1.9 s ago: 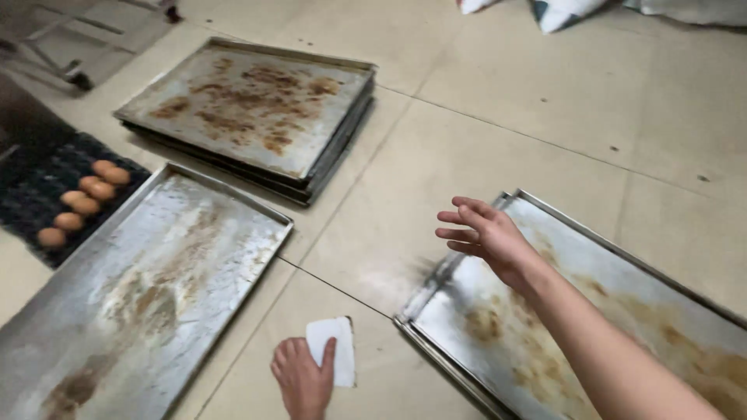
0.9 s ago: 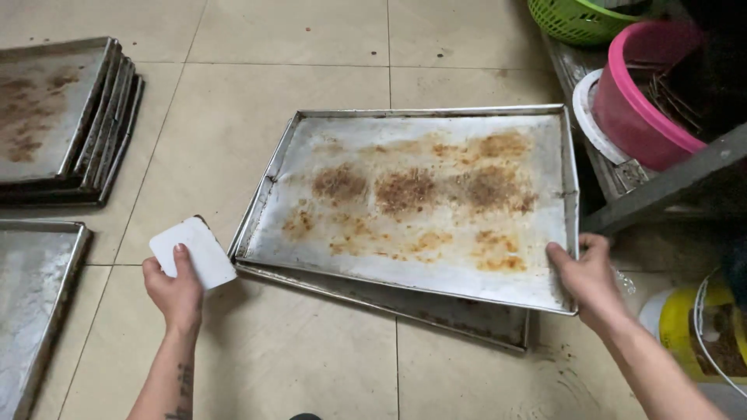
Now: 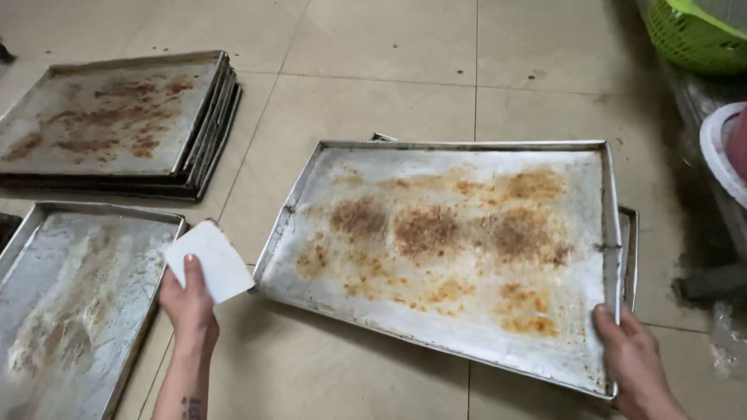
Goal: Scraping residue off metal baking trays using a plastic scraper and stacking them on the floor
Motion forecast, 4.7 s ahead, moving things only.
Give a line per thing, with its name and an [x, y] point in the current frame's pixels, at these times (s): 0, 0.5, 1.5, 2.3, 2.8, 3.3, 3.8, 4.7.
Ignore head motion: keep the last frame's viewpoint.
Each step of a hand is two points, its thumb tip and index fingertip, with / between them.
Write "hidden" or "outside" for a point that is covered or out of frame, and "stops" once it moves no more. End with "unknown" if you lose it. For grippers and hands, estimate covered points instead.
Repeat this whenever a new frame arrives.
white plastic scraper: [210, 264] [330, 202] [454, 187] [240, 232] [227, 270] [219, 293] [224, 335] [250, 312]
metal baking tray with three round brown stains: [441, 247] [425, 270] [411, 265] [440, 208] outside [537, 15] [348, 95] [143, 87]
left hand: [188, 260]/[191, 258] [328, 198]/[315, 181] [455, 196]/[448, 175] [236, 226]/[216, 217] [220, 266]/[201, 265] [216, 290]/[197, 287] [223, 325]/[194, 341] [245, 310]/[221, 325]
right hand: [602, 314]/[595, 309] [569, 293]/[592, 282] [576, 292]/[588, 275] [621, 229]/[594, 238] outside [595, 24]/[594, 15] [450, 74]/[437, 85] [162, 75]/[180, 77]

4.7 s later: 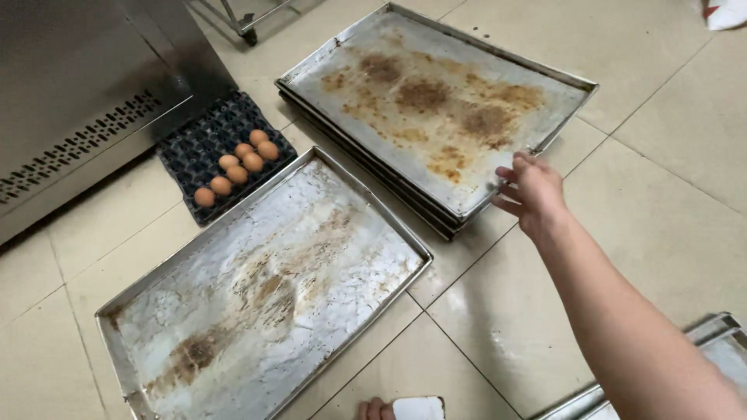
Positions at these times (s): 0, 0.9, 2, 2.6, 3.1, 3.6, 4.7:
white plastic scraper: [418, 409] outside [617, 403] outside outside [624, 417] outside
left hand: [414, 404]/[383, 396] [425, 417]/[380, 400] [613, 408]/[610, 385] outside outside/[653, 415] [630, 419]/[633, 384] outside
right hand: [519, 155]/[523, 156] outside outside outside outside outside outside

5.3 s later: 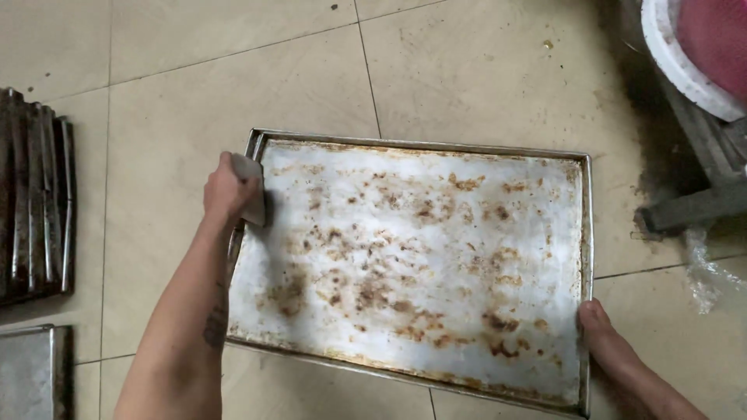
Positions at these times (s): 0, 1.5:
white plastic scraper: [249, 187] [434, 191]
left hand: [252, 180]/[234, 164] [428, 182]/[430, 156]

